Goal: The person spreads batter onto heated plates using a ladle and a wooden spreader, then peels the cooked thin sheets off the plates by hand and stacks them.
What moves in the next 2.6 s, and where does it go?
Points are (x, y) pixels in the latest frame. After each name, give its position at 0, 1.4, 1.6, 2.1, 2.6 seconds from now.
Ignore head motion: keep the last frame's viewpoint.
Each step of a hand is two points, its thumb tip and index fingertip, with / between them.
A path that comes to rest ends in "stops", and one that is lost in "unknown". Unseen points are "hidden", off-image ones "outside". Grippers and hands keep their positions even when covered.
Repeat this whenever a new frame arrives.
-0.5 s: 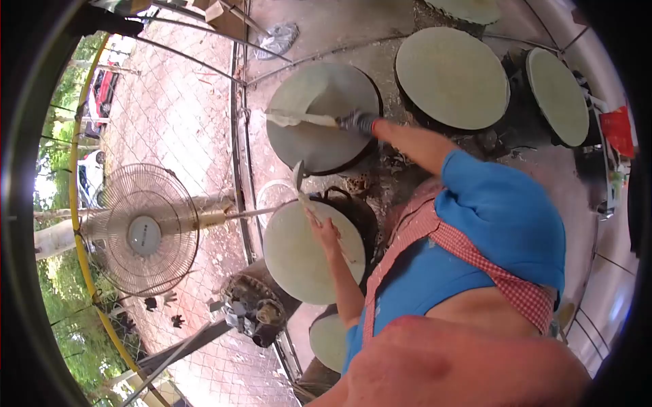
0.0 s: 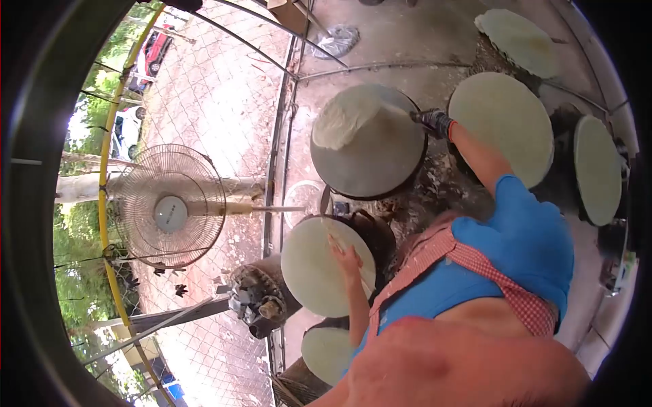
metal ladle with wooden handle: (329, 228) (353, 282) (357, 287) (347, 295) (345, 314)
long wooden batter spreader: (385, 109) (366, 154) (370, 136) (457, 144) (421, 184)
left hand: (353, 246)/(332, 233) (380, 286)/(361, 287) (383, 291)/(364, 292) (368, 308)/(354, 301) (363, 331)/(350, 318)
right hand: (411, 124)/(410, 123) (400, 120)/(393, 120) (397, 115)/(391, 116) (501, 168)/(495, 163) (446, 217)/(444, 209)

